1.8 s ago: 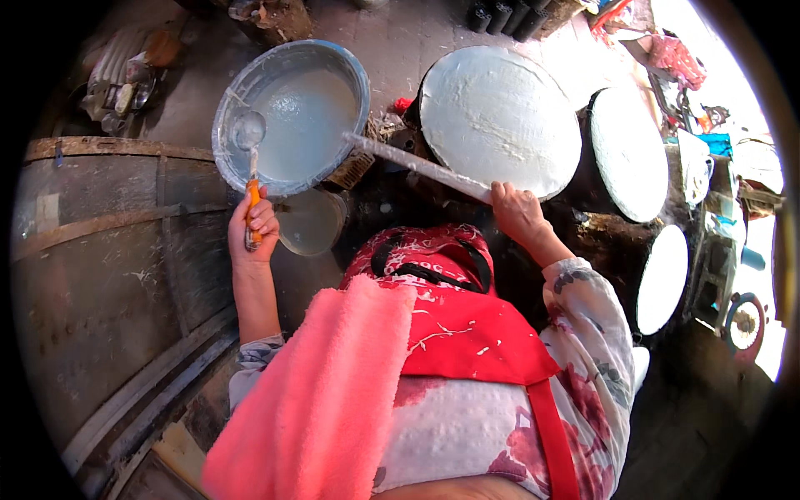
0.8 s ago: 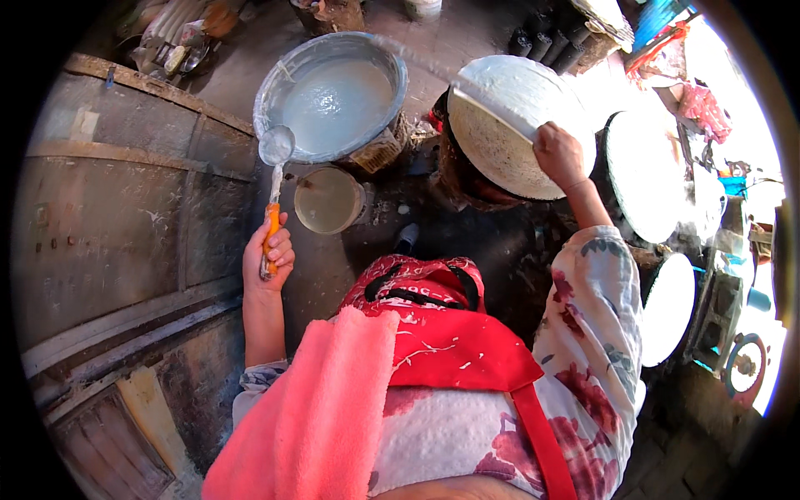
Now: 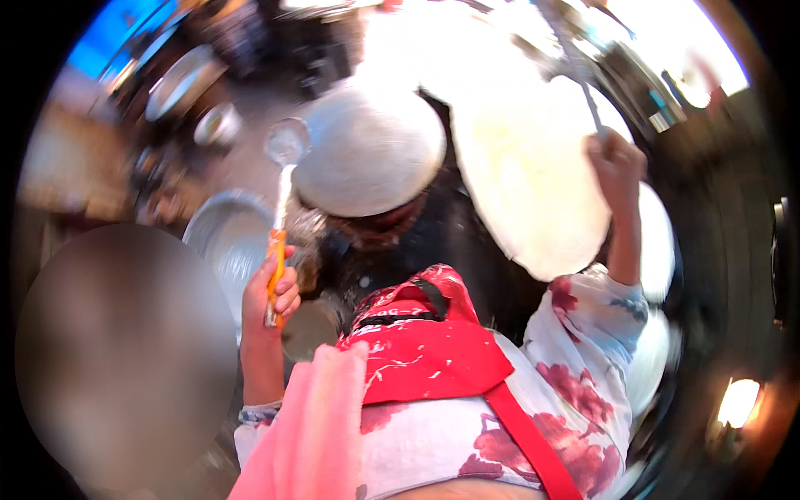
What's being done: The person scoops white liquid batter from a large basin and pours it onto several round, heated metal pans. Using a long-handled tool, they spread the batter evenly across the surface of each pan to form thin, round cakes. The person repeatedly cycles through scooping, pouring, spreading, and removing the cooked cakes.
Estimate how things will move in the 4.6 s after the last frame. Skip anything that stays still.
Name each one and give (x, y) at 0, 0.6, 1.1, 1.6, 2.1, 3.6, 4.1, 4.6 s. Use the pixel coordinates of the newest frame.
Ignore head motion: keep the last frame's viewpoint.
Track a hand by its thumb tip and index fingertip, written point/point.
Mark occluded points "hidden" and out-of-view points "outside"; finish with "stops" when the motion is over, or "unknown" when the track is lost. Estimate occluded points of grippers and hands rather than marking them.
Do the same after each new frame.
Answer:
metal ladle with orange handle: (281, 212) (498, 239) (544, 298) (527, 271) (248, 308) (177, 329) (244, 226) (379, 132)
long flat spreading spatula: (581, 81) outside outside (604, 344) (435, 300) (335, 258) (417, 201) (426, 155)
thin round cake: (531, 175) (593, 448) (532, 456) (562, 469) hidden hidden hidden hidden
left hand: (271, 258)/(293, 251) (453, 243)/(465, 256) (514, 293)/(516, 308) (488, 298)/(494, 304) (263, 336)/(267, 337) (203, 349)/(207, 348) (238, 258)/(258, 250) (386, 177)/(370, 154)
right hand: (590, 145)/(594, 150) (575, 499)/(572, 497) (493, 496)/(486, 494) (568, 379)/(560, 382) (475, 335)/(483, 337) (381, 296)/(389, 297) (429, 243)/(424, 240) (433, 194)/(433, 188)

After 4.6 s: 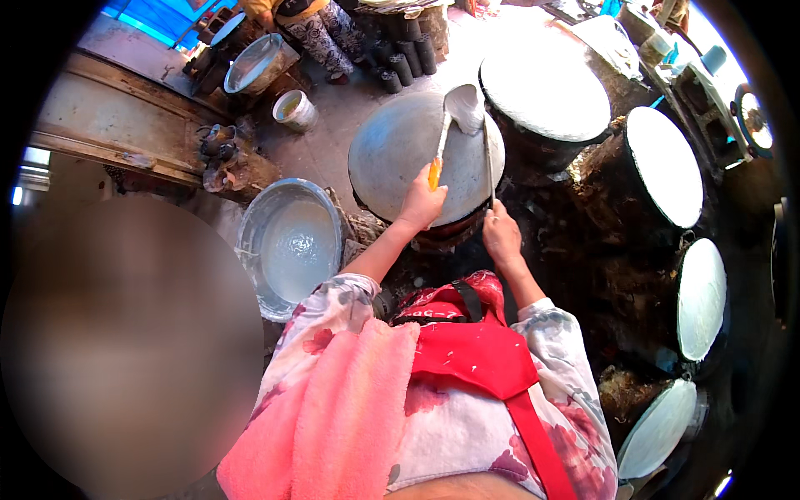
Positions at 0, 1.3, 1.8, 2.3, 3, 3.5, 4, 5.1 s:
metal ladle with orange handle: (442, 140) (346, 171) (334, 202) (326, 222) (330, 233) (350, 240) (352, 255) (303, 270)
long flat spreading spatula: (489, 169) (450, 109) (411, 145) (410, 150) (402, 167) (449, 175) (457, 211) (474, 225)
left hand: (443, 186)/(431, 161) (362, 226)/(345, 210) (352, 243)/(344, 234) (345, 258)/(340, 254) (351, 269)/(347, 265) (366, 293)/(352, 273) (347, 314)/(327, 287) (311, 313)/(321, 302)
right hand: (490, 210)/(492, 203) (478, 156)/(475, 144) (465, 171)/(456, 155) (473, 161)/(461, 148) (473, 163)/(464, 160) (516, 191)/(505, 179) (473, 264)/(470, 258) (478, 267)/(474, 272)

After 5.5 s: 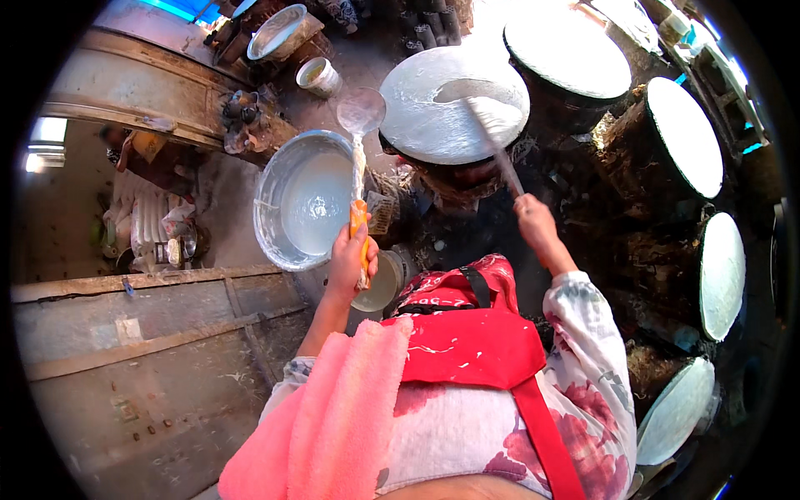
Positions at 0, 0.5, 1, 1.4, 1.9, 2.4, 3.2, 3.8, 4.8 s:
metal ladle with orange handle: (359, 179) (381, 174) (379, 189) (385, 175) (390, 176) (383, 168) (399, 150) (339, 153) (298, 195)
long flat spreading spatula: (498, 152) (504, 146) (468, 76) (481, 106) (514, 80) (461, 113) (459, 136) (400, 146) (489, 152)
left hand: (360, 225)/(370, 220) (384, 216)/(392, 213) (388, 237)/(393, 232) (390, 222)/(400, 217) (390, 221)/(401, 218) (388, 208)/(392, 210) (401, 179)/(402, 185) (321, 183)/(345, 174) (285, 218)/(303, 212)
right hand: (517, 206)/(518, 210) (546, 187)/(551, 189) (516, 100)/(516, 101) (530, 150)/(533, 152) (538, 125)/(540, 129) (523, 136)/(525, 136) (486, 175)/(492, 180) (458, 195)/(467, 195) (494, 223)/(498, 225)

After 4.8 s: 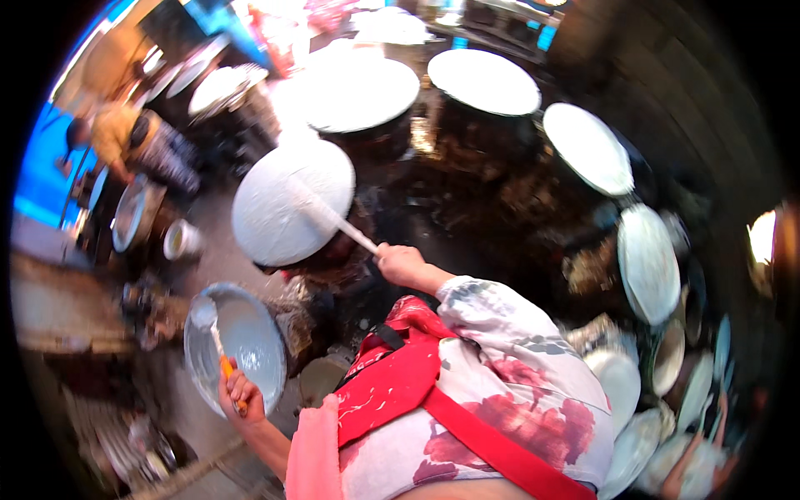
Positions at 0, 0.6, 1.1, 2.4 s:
metal ladle with orange handle: (219, 346) (358, 263) (499, 236) (553, 238)
long flat spreading spatula: (338, 221) (494, 247) (613, 217) (575, 490)
thin round cake: (649, 262) (649, 262) (649, 262) (571, 409)
left hand: (220, 371)/(230, 358) (328, 296)/(356, 292) (472, 251)/(487, 259) (533, 232)/(537, 246)
right hand: (378, 271)/(383, 270) (507, 312)/(510, 311) (619, 258)/(621, 258) (561, 468)/(553, 469)

